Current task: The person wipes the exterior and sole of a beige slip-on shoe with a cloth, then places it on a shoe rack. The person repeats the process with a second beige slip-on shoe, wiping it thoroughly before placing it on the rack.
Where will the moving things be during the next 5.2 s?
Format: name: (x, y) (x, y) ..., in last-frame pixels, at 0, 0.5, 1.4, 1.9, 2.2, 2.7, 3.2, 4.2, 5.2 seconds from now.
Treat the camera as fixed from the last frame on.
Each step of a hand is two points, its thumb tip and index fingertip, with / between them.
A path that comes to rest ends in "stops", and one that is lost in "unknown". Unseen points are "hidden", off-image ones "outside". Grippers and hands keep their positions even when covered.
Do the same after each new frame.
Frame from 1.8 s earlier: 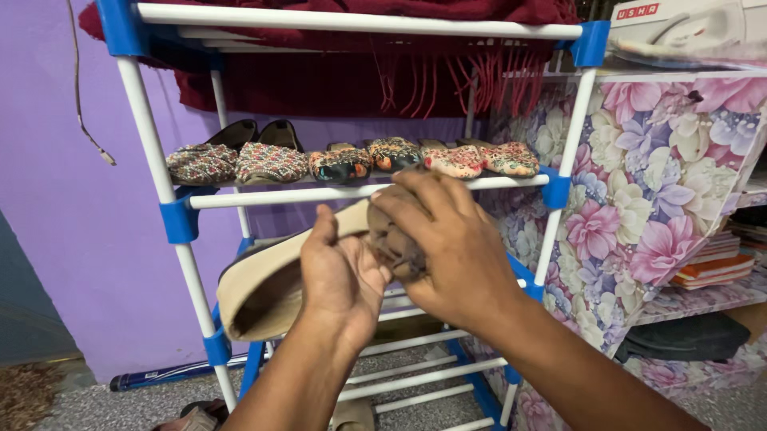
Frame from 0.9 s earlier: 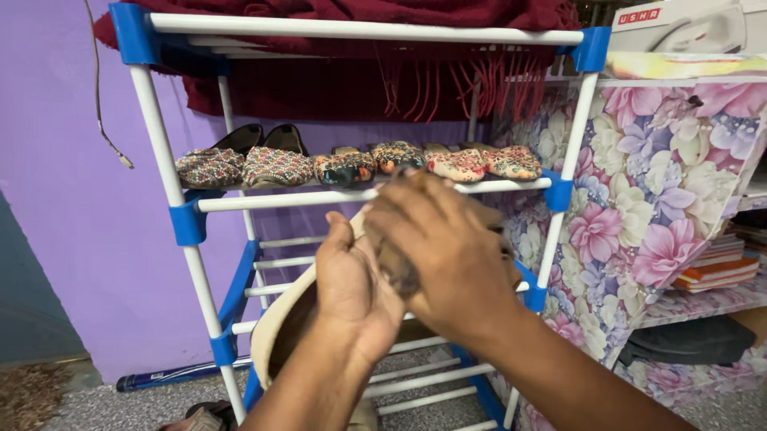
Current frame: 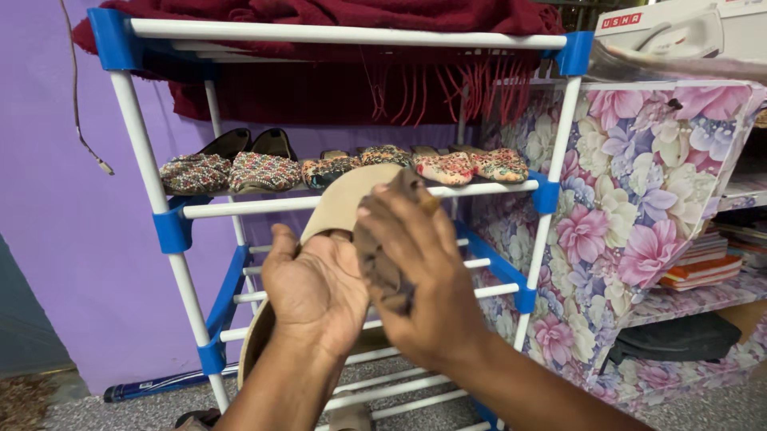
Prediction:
beige slip-on shoe: (324, 257) (337, 257) (328, 255) (336, 289) (359, 323) (390, 370) outside outside outside
beige slip-on shoe: (350, 420) (350, 420) (350, 420) (350, 420) (350, 420) (350, 420) (350, 420) (350, 420) (273, 423)
brown cloth: (388, 251) (410, 232) (380, 329) (390, 356) (420, 353) (451, 398) outside outside outside
left hand: (277, 215)/(366, 189) (281, 194)/(394, 199) (256, 229)/(337, 202) (317, 255)/(345, 247) (364, 274)/(378, 282) (373, 398)/(342, 369) outside outside outside
right hand: (378, 289)/(366, 214) (408, 248)/(393, 188) (349, 277)/(349, 246) (353, 296)/(346, 290) (386, 291)/(378, 290) (413, 332)/(403, 334) (362, 397)/(360, 388) outside outside

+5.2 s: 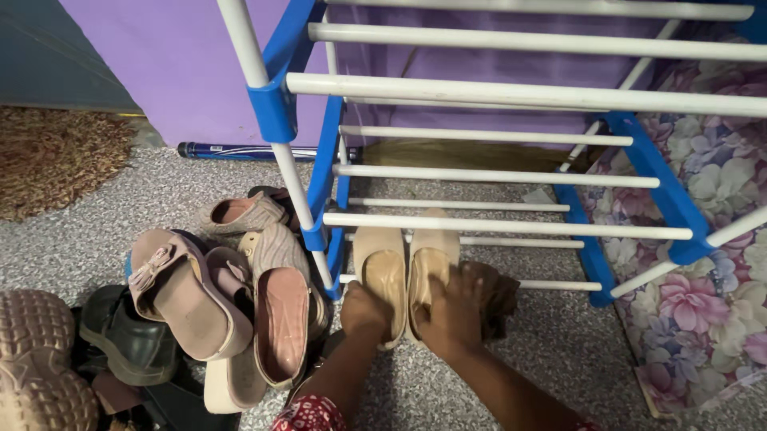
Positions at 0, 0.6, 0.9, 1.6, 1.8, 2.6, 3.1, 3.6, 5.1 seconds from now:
beige slip-on shoe: (380, 281) (376, 274) (373, 284) (437, 345) (453, 328) (634, 417) hidden hidden outside
beige slip-on shoe: (431, 273) (427, 277) (431, 282) (425, 270) (374, 301) (436, 378) hidden hidden hidden
left hand: (380, 299)/(360, 293) (390, 311)/(407, 261) (400, 315)/(422, 270) (421, 318)/(409, 315) (464, 287)/(441, 288) (510, 306)/(485, 305) (610, 274)/(560, 240) outside/(680, 231) outside
right hand: (416, 305)/(431, 273) (402, 330)/(416, 316) (405, 325)/(413, 313) (479, 288)/(474, 276) (466, 292)/(464, 294) outside/(502, 351) (670, 389)/(637, 199) unknown

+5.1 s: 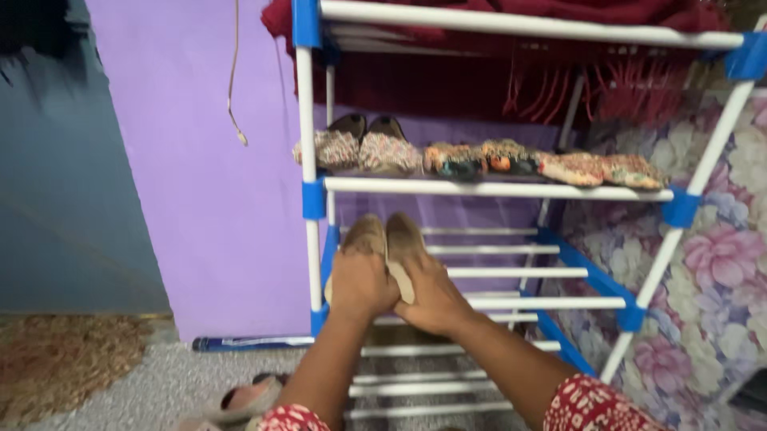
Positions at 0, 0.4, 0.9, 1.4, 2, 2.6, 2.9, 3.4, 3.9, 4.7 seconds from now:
left hand: (390, 269)/(379, 257) (385, 319)/(371, 264) (383, 313)/(375, 256) (399, 305)/(374, 257) (390, 300)/(364, 249) (371, 322)/(377, 263) (355, 301)/(374, 264) (379, 300)/(373, 261) (404, 285)/(384, 243) (458, 331)/(431, 286)
right hand: (393, 300)/(392, 257) (388, 312)/(394, 256) (389, 314)/(396, 254) (399, 306)/(408, 252) (394, 303)/(415, 243) (396, 300)/(413, 249) (396, 302)/(404, 257) (403, 289)/(424, 253) (411, 287)/(425, 247) (461, 333)/(467, 287)

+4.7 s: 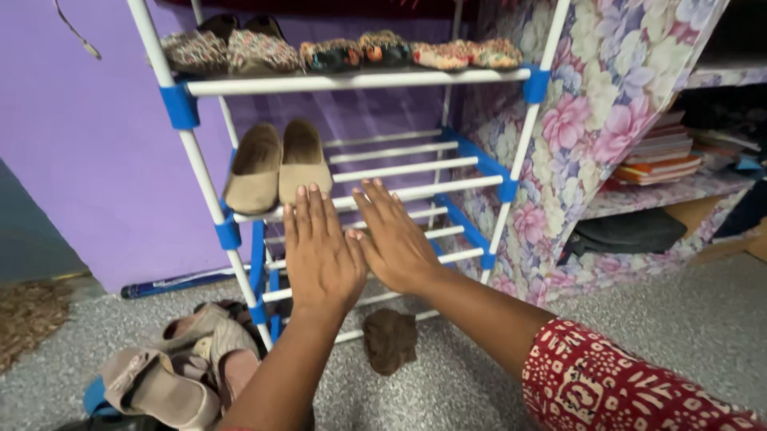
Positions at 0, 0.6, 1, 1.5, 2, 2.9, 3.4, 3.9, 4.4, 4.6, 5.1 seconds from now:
brown cloth: (389, 340) (389, 340) (389, 340) (389, 340) (389, 340) (377, 320) (368, 318) (343, 291) (284, 282) (235, 280) (144, 315)
left hand: (351, 231)/(321, 192) (377, 288)/(358, 256) (389, 318)/(376, 288) (386, 335)/(374, 310) (375, 342)/(366, 315) (377, 330)/(368, 299) (351, 306)/(345, 278) (328, 267)/(313, 245) (312, 277)/(285, 245) (281, 260)/(270, 240) (211, 317)/(190, 276)
right hand: (355, 233)/(358, 189) (381, 291)/(374, 254) (392, 318)/(386, 288) (385, 340)/(383, 310) (372, 351)/(370, 313) (382, 319)/(374, 310) (361, 339)/(368, 266) (368, 296)/(344, 265) (300, 278)/(297, 224) (232, 294)/(255, 224) (187, 294)/(198, 251)

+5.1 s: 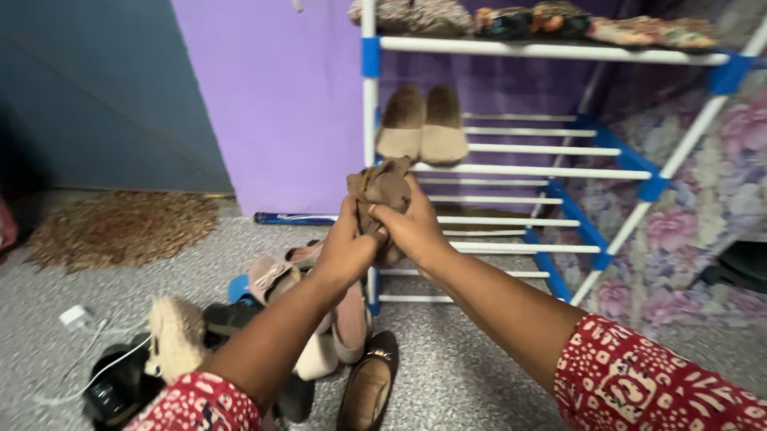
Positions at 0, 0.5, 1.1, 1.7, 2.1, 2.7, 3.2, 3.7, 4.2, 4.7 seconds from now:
brown cloth: (381, 201) (324, 208) (311, 223) (319, 245) (327, 260) (333, 253) (344, 217) (449, 135) (604, 78) (705, 59)
pink sandal with a bow: (278, 283) (278, 283) (278, 283) (279, 292) (289, 304) (286, 290) (307, 249) (403, 219) (531, 189) (653, 161)
left hand: (383, 230)/(368, 195) (318, 230)/(315, 198) (291, 236)/(295, 216) (313, 299)/(298, 304) (298, 274)/(277, 288) (240, 289)/(260, 271) (255, 215)/(286, 212) (348, 124)/(385, 152) (414, 54)/(524, 54) (506, 36)/(624, 36)
right hand: (372, 206)/(380, 175) (312, 211)/(326, 186) (311, 226)/(327, 199) (319, 246)/(324, 229) (327, 262)/(346, 239) (334, 255)/(351, 230) (347, 229)/(351, 192) (436, 171)/(446, 117) (561, 133)/(575, 62) (639, 127)/(676, 38)

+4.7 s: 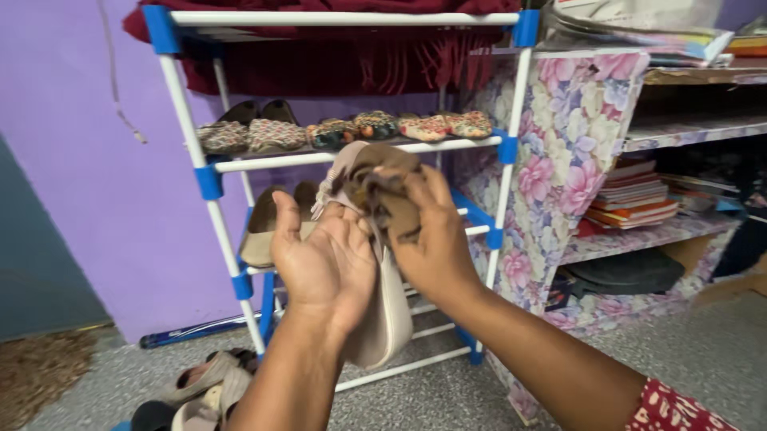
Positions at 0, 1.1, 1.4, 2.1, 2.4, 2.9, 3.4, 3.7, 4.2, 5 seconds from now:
brown cloth: (386, 189) (402, 230) (440, 193) (436, 198) (407, 228) (431, 208) (434, 216) (409, 238) (433, 220) (406, 227)
pink sandal with a bow: (374, 257) (383, 238) (416, 249) (418, 255) (388, 246) (403, 246) (407, 249) (398, 256) (405, 257) (394, 239)
left hand: (274, 185)/(363, 169) (281, 190)/(348, 168) (319, 184)/(406, 181) (301, 188)/(394, 176) (270, 198)/(339, 167) (296, 189)/(392, 184) (305, 183)/(404, 187) (304, 194)/(389, 202) (310, 193)/(406, 197) (325, 208)/(394, 208)
right hand: (391, 224)/(383, 171) (407, 263)/(399, 213) (445, 224)/(446, 174) (438, 229)/(433, 182) (409, 262)/(401, 212) (435, 236)/(434, 189) (440, 236)/(424, 203) (425, 256)/(401, 228) (442, 236)/(431, 203) (417, 250)/(405, 208)

